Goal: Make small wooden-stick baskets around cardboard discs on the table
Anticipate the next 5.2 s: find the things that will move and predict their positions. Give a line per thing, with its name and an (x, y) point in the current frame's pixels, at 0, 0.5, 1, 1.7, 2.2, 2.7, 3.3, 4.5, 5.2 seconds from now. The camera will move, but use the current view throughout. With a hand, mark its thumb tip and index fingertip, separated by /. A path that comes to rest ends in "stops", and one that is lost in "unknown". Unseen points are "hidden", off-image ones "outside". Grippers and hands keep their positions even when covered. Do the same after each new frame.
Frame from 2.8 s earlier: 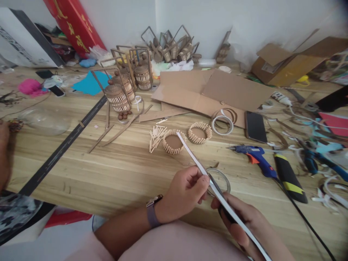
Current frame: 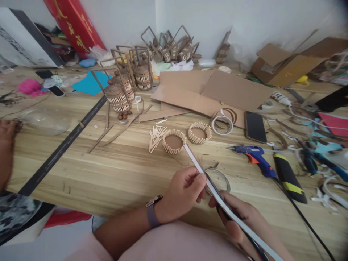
long cardboard strip with adhesive: (226, 208) (230, 211) (231, 211) (231, 211) (232, 213) (234, 216) (236, 220) (228, 219) (218, 222)
black scissors: (233, 219) (231, 216) (227, 213) (225, 210) (227, 213) (225, 210) (226, 212) (235, 210) (255, 187)
left hand: (208, 173)/(202, 190) (210, 176)/(205, 192) (208, 174)/(202, 187) (211, 177)/(205, 190) (204, 172)/(200, 187) (208, 176)/(203, 190) (205, 173)/(200, 186) (198, 168)/(191, 182) (184, 165)/(181, 178)
right hand: (212, 215)/(212, 211) (211, 211)/(212, 209) (220, 219)/(210, 210) (221, 216)/(211, 207) (218, 221)/(212, 211) (220, 217)/(211, 210) (214, 215)/(212, 211) (220, 205)/(217, 195) (205, 190)/(195, 173)

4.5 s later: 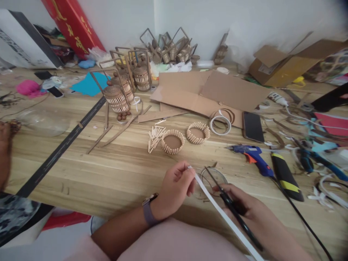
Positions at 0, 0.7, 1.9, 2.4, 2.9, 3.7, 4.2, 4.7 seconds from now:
long cardboard strip with adhesive: (226, 217) (216, 220) (208, 206) (212, 215) (210, 212) (211, 205) (187, 177) (194, 180)
black scissors: (233, 209) (253, 186) stops
thin cardboard offcut: (208, 170) (211, 167) outside hidden hidden hidden hidden hidden
left hand: (196, 168)/(189, 181) (182, 164)/(179, 177) (182, 163)/(176, 174) (187, 169)/(179, 180) (188, 169)/(179, 179) (187, 166)/(182, 179) (183, 170)/(181, 186) (183, 170)/(184, 172)
right hand: (218, 204)/(215, 194) (204, 189)/(193, 173) outside (257, 256)/outside (244, 247)/(245, 242) outside (190, 178)/(195, 192) (195, 181)/(207, 198)

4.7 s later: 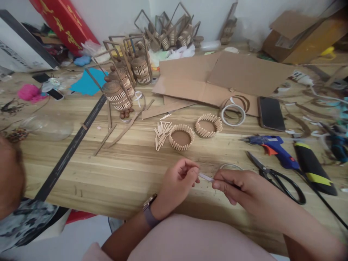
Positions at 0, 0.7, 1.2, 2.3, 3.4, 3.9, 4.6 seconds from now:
long cardboard strip with adhesive: (209, 179) (207, 173) (208, 178) (285, 223) (284, 220) (232, 189) (215, 162)
white tape backing strip: hidden hidden hidden hidden hidden (236, 176) (261, 167)
left hand: (196, 169)/(197, 170) (199, 166)/(202, 176) (206, 179)/(204, 180) (204, 176)/(203, 180) (205, 180)/(205, 184) (196, 170)/(197, 174) (185, 164)/(185, 171)
right hand: (211, 181)/(226, 198) (209, 175)/(213, 188) (209, 177)/(214, 191) (209, 177)/(205, 175) (212, 178)/(209, 183) (233, 163)/(227, 170) (247, 176)/(243, 175)

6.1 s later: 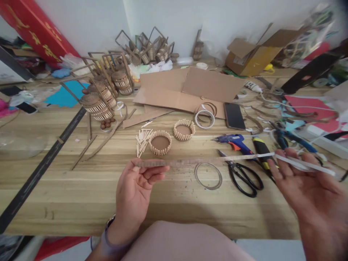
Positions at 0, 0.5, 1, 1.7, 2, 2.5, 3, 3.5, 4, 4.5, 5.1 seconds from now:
long cardboard strip with adhesive: (196, 160) (184, 186) (184, 174) (152, 171) (201, 159) (210, 166) (236, 184) (186, 173) (186, 175) (206, 191) (210, 195)
round wooden-stick basket: (160, 143) (160, 143) (160, 143) (160, 143) (160, 143) (169, 155) (169, 154) (168, 152) (168, 153) (170, 153) (171, 155)
white tape backing strip: (288, 161) (312, 169) hidden hidden hidden hidden hidden hidden hidden hidden hidden
left hand: (144, 162)/(144, 166) (146, 167)/(147, 162) (151, 164)/(154, 166) (117, 164)/(111, 163) (113, 163)/(109, 163) (160, 157)/(159, 147) (158, 151)/(154, 144) (150, 161)/(153, 143) (161, 163)/(154, 143) (161, 157)/(155, 143) (155, 152)/(160, 143)

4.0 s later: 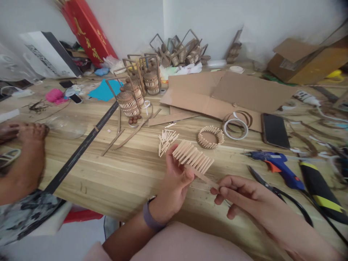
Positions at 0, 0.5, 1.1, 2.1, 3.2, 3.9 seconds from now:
long cardboard strip with adhesive: (216, 187) (240, 212) (244, 217) (218, 190) (233, 212) (227, 220)
round wooden-stick basket: (192, 159) (193, 159) (193, 161) (195, 163) (185, 160) (188, 159)
left hand: (194, 169)/(181, 146) (191, 163)/(181, 146) (184, 155)/(185, 147) (183, 158)/(184, 146) (170, 169)/(169, 141) (171, 158)/(181, 146)
right hand: (215, 186)/(217, 198) (214, 187)/(216, 199) (207, 185)/(213, 196) (204, 180)/(208, 190) (211, 174)/(208, 162) unknown

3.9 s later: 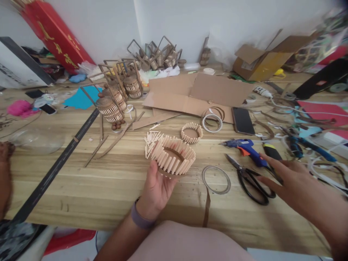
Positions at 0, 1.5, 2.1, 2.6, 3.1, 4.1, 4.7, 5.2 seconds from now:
long cardboard strip with adhesive: (207, 203) (166, 173) (168, 176) (171, 179) (172, 180) hidden (175, 174) (174, 181)
round wooden-stick basket: (173, 156) (164, 152) (170, 154) (172, 156) (174, 156) hidden (167, 151) (176, 155)
left hand: (153, 157)/(164, 144) (142, 151)/(158, 142) (145, 149)/(152, 142) (146, 148)/(147, 152) (158, 171)/(147, 151) unknown

